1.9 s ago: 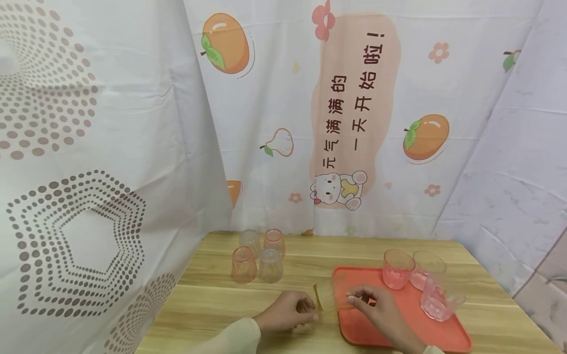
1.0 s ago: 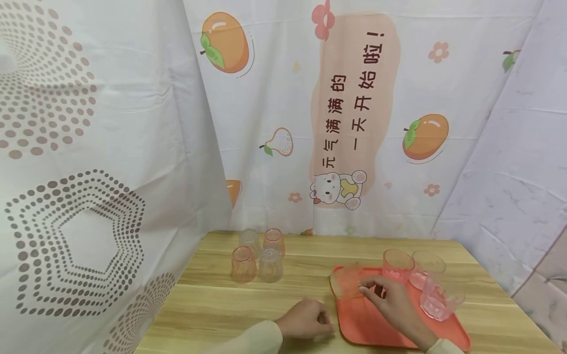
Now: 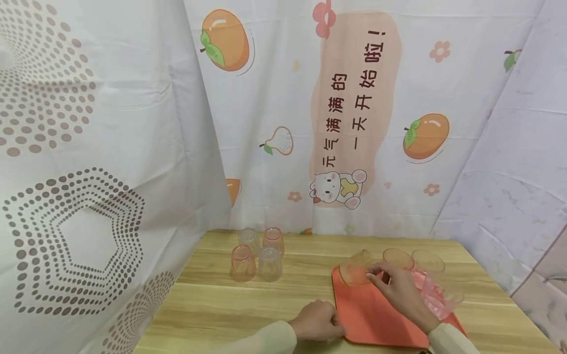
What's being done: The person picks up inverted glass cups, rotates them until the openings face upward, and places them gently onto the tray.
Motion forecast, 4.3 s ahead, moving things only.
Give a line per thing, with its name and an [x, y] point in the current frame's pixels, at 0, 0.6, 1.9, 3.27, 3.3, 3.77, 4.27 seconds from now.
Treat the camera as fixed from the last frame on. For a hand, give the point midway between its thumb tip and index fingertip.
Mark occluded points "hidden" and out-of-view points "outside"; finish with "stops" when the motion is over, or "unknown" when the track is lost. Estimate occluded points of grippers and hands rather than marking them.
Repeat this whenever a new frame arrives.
amber glass cup: [357, 269] [361, 264] [367, 266] stops
right hand: [366, 278] [368, 274] [369, 274] [361, 309] [360, 311] [355, 332] [351, 349]

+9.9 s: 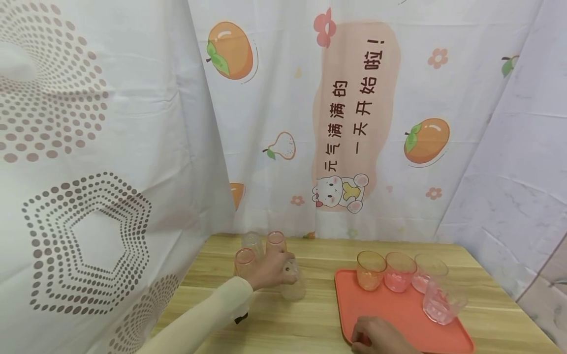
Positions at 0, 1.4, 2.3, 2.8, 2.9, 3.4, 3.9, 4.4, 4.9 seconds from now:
clear glass cup: [291, 281] [316, 295] [325, 298] [329, 295] [330, 294] [344, 298] [350, 297] [357, 297] [364, 296]
left hand: [293, 272] [314, 293] [321, 296] [320, 297] [320, 298] [322, 309] [324, 327] [335, 340] [337, 339]
right hand: [353, 353] [347, 336] [343, 313] [346, 306] [348, 305] [356, 306] [359, 306] [368, 307] [376, 305]

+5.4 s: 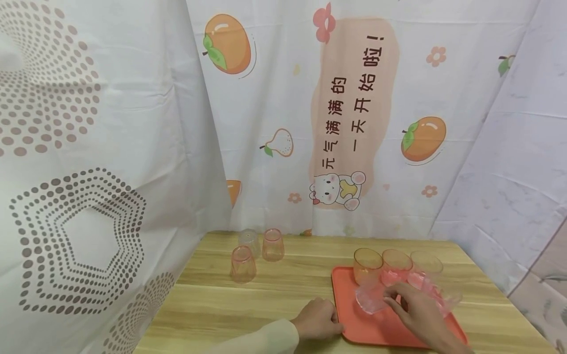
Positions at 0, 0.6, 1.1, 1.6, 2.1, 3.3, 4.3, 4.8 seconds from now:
clear glass cup: [374, 293] [388, 293] [397, 292] [401, 294] [404, 299] [426, 321] [430, 323] [433, 322]
right hand: [385, 303] [398, 305] [404, 303] [407, 304] [411, 310] [431, 335] [423, 322] [388, 325]

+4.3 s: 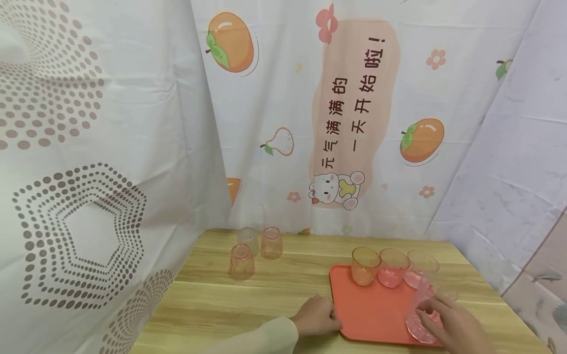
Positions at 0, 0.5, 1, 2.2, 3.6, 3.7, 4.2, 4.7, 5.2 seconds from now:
left hand: [334, 332] [334, 332] [333, 331] [325, 307] [259, 250] [255, 248] [243, 250] [243, 256] [244, 257]
right hand: [420, 320] [385, 323] [357, 340] [351, 348] stops

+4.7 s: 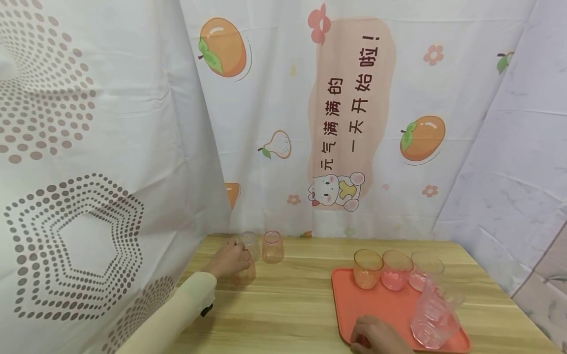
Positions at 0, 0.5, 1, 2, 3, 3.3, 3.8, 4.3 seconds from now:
pink glass cup: [245, 268] [245, 269] [244, 268] [251, 276] [271, 284] [278, 288] [290, 293] [300, 295]
left hand: [243, 260] [244, 262] [243, 263] [248, 269] [269, 275] [277, 276] [288, 282] [297, 286]

